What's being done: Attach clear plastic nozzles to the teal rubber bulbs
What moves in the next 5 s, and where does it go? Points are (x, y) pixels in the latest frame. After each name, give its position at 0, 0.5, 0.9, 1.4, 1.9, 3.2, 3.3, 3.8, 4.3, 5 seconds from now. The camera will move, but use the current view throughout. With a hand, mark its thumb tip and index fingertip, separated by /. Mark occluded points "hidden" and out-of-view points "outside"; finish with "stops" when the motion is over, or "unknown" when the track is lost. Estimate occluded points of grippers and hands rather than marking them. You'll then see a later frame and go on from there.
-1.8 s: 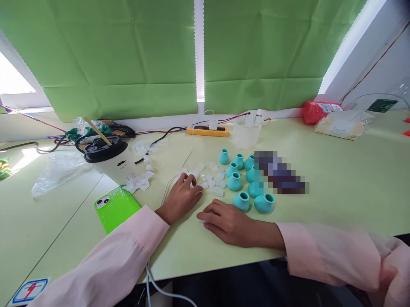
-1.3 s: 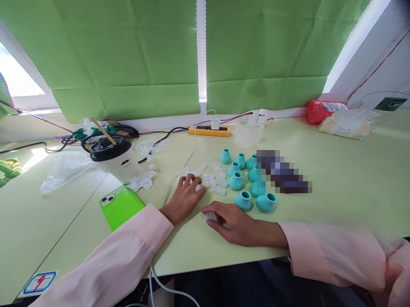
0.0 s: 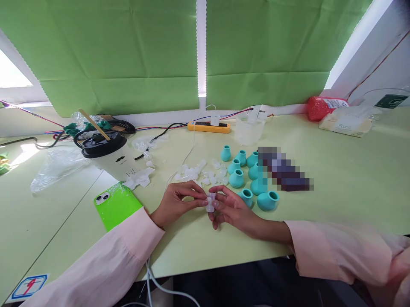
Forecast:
clear plastic nozzle connector: (211, 202) (212, 201) (211, 201) (211, 202) (211, 201) (210, 208) (208, 210) (208, 214) (210, 213) (215, 210)
left hand: (208, 203)/(210, 200) (207, 199)/(211, 198) (209, 200)/(210, 200) (208, 200)/(207, 199) (205, 203)/(214, 202) (214, 207)/(213, 210) (212, 208)/(212, 211) (213, 230)/(210, 225) (215, 230)/(216, 225) (208, 205)/(212, 205)
right hand: (213, 202)/(212, 195) (214, 200)/(215, 192) (213, 201)/(214, 194) (213, 201)/(214, 194) (214, 201)/(216, 196) (214, 217)/(217, 205) (213, 220)/(215, 206) (211, 228)/(211, 212) (212, 225)/(211, 209) (213, 221)/(217, 208)

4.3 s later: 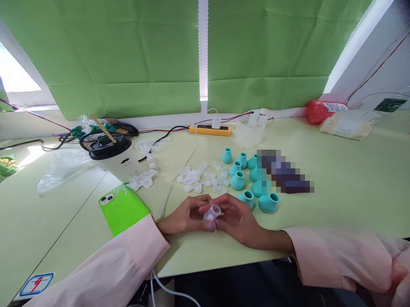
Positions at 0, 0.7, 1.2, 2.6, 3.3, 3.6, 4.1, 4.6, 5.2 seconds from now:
teal rubber bulb: (247, 200) (247, 200) (247, 200) (247, 200) (246, 204) (239, 201) (223, 191) (197, 212) (197, 210)
clear plastic nozzle connector: (212, 213) (217, 211) (215, 217) (212, 227) (217, 243) (218, 243) (221, 238) (221, 208) (216, 207)
left hand: (217, 230)/(218, 225) (210, 205)/(213, 205) (197, 189)/(196, 175) (213, 189)/(220, 176) (245, 204)/(246, 195) (246, 203)/(247, 199) (229, 196)/(227, 187) (207, 203)/(209, 209) (205, 204)/(205, 211)
right hand: (213, 225)/(213, 209) (215, 221)/(219, 208) (214, 228)/(215, 215) (214, 237)/(216, 228) (223, 253)/(223, 242) (222, 252)/(223, 241) (224, 247)/(224, 236) (223, 217)/(219, 206) (221, 214)/(213, 206)

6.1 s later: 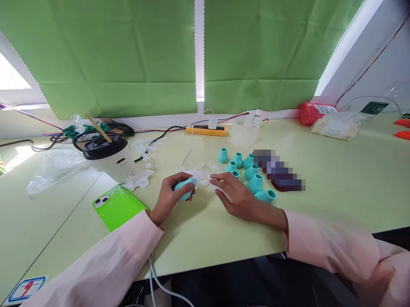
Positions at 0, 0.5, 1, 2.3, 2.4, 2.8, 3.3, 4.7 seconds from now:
teal rubber bulb: (184, 189) (179, 187) (184, 191) (187, 201) (187, 202) (187, 203) (187, 204) (198, 212)
clear plastic nozzle connector: (197, 182) (190, 178) (198, 184) (202, 199) (202, 199) (202, 199) (202, 200) (206, 199)
translucent nozzle tip: hidden hidden (205, 186) (211, 196) (211, 198) (210, 198) (214, 197) (214, 189)
left hand: (196, 184)/(194, 182) (188, 179)/(185, 178) (200, 189)/(197, 186) (205, 206)/(206, 197) (205, 207)/(207, 199) (206, 206)/(209, 198) (207, 207)/(208, 198) (212, 213)/(211, 210)
right hand: (219, 192)/(209, 184) (211, 190)/(201, 185) (214, 185)/(205, 186) (215, 202)/(209, 199) (216, 204)/(210, 203) (213, 204)/(208, 200) (214, 205)/(209, 193) (214, 190)/(215, 193)

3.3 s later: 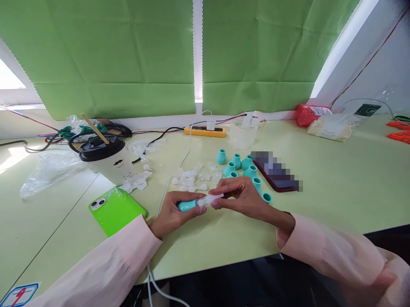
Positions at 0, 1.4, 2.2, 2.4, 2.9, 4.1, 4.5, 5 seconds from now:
teal rubber bulb: (186, 206) (197, 214) (159, 168) stops
clear plastic nozzle connector: (201, 202) (206, 201) (159, 160) (158, 163) (154, 160) stops
translucent nozzle tip: (213, 199) (213, 191) (159, 156) (156, 158) (150, 152) stops
translucent nozzle tip: hidden hidden (204, 188) (204, 188) (204, 188) (204, 200) (202, 197) hidden
left hand: (206, 208)/(207, 200) (211, 214)/(211, 211) (163, 166)/(161, 161) (163, 168)/(160, 163) (164, 166)/(147, 145) (196, 190)/(203, 186) (197, 189)/(198, 191) (205, 193)/(208, 192)
right hand: (213, 207)/(208, 195) (213, 191)/(214, 195) (209, 207)/(208, 204) (209, 208)/(208, 206) (209, 210)/(207, 207) (214, 205)/(206, 199) (218, 207)/(210, 191) (208, 202)/(210, 193)

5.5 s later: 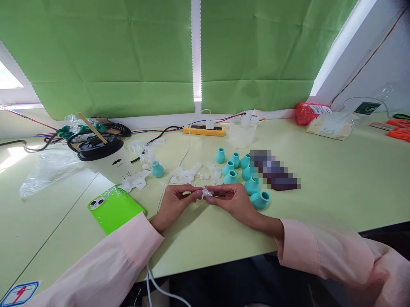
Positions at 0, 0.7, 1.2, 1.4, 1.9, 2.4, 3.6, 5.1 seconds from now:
teal rubber bulb: (231, 177) (231, 177) (231, 177) (231, 177) (231, 177) (231, 177) (231, 177) (183, 203)
clear plastic nozzle connector: (207, 194) (207, 197) (206, 197) (207, 197) (204, 197) (203, 199) (206, 201) (208, 202)
left hand: (203, 192)/(206, 194) (203, 194)/(203, 193) (200, 197)/(206, 196) (200, 203)/(208, 196) (204, 205)/(208, 190) (204, 204)/(207, 193) (185, 190)/(186, 186) (188, 203)/(195, 203)
right hand: (207, 199)/(204, 187) (205, 203)/(202, 189) (207, 200)/(203, 189) (208, 198)/(204, 190) (209, 193)/(206, 189) (207, 200)/(203, 191) (203, 208)/(201, 201) (209, 211)/(205, 197)

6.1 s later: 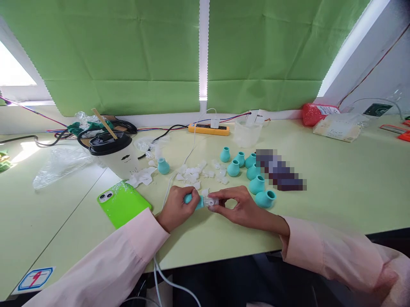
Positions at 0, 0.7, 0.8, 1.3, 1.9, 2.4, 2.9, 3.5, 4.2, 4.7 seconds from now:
teal rubber bulb: (194, 201) (193, 198) (192, 194) (185, 187) (189, 194) (189, 197) (192, 198) (153, 164) (160, 178) (160, 178)
clear plastic nozzle connector: (210, 201) (212, 196) (212, 190) (199, 181) (204, 194) (204, 196) (206, 195) (159, 153) (155, 166) (154, 166)
translucent nozzle tip: hidden hidden hidden (206, 195) (216, 190) (213, 196) (218, 192) (163, 143) (151, 158) (151, 158)
left hand: (197, 193)/(192, 207) (207, 198)/(206, 196) (207, 195)/(203, 190) (200, 185)/(198, 180) (201, 199)/(201, 195) (206, 202)/(207, 197) (210, 201)/(213, 199) (163, 157)/(158, 154) (164, 167)/(154, 157) (196, 181)/(206, 172)
right hand: (211, 209)/(205, 199) (209, 202)/(206, 195) (211, 196)/(208, 184) (210, 196)/(204, 192) (215, 197)/(212, 187) (215, 201)/(211, 197) (217, 201)/(214, 189) (215, 201)/(212, 183) (215, 204)/(210, 191) (209, 212)/(207, 215)

